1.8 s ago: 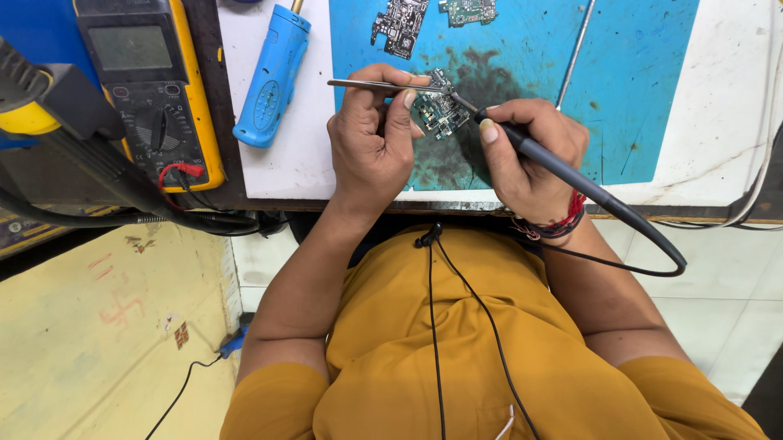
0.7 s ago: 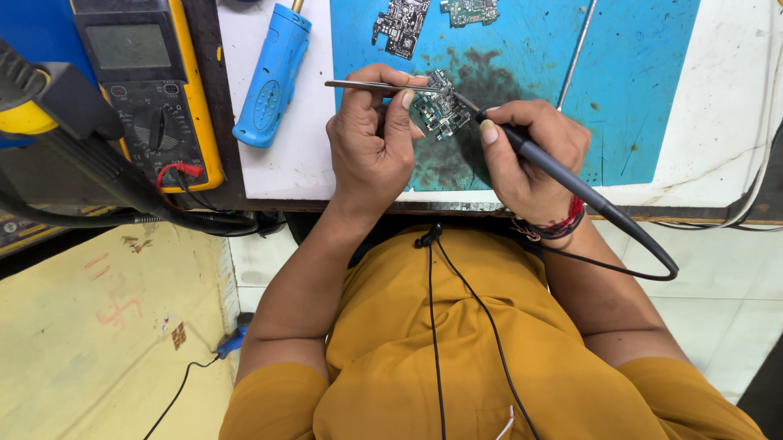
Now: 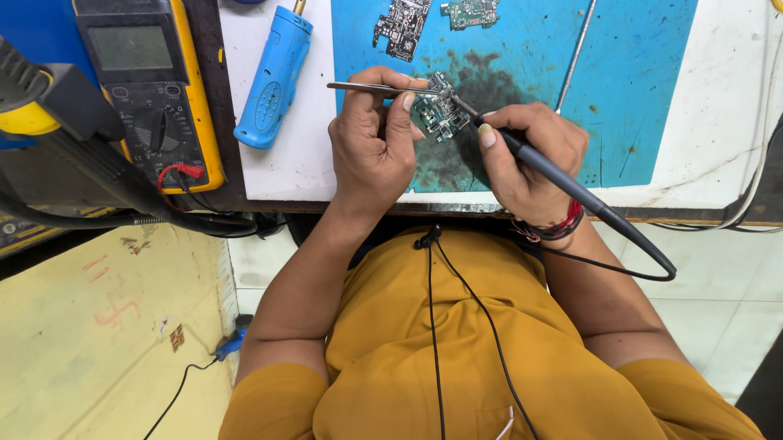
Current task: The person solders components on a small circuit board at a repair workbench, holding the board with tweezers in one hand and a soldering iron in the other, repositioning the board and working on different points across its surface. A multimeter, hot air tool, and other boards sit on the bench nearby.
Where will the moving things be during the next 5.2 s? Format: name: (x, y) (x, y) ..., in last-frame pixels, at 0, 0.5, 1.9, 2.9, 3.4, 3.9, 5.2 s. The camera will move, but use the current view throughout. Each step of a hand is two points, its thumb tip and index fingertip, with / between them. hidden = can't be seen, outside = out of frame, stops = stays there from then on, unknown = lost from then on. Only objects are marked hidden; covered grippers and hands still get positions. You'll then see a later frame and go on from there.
dark grey soldering iron: (553, 172) (545, 164) (580, 164) (570, 166) stops
metal tweezers: (383, 88) (369, 94) (393, 97) (401, 98) stops
left hand: (410, 95)/(404, 81) (398, 98)/(393, 80) (426, 101)/(417, 86) stops
right hand: (488, 124)/(494, 119) (488, 120)/(515, 104) (499, 116)/(509, 120) (489, 119)/(500, 121) stops

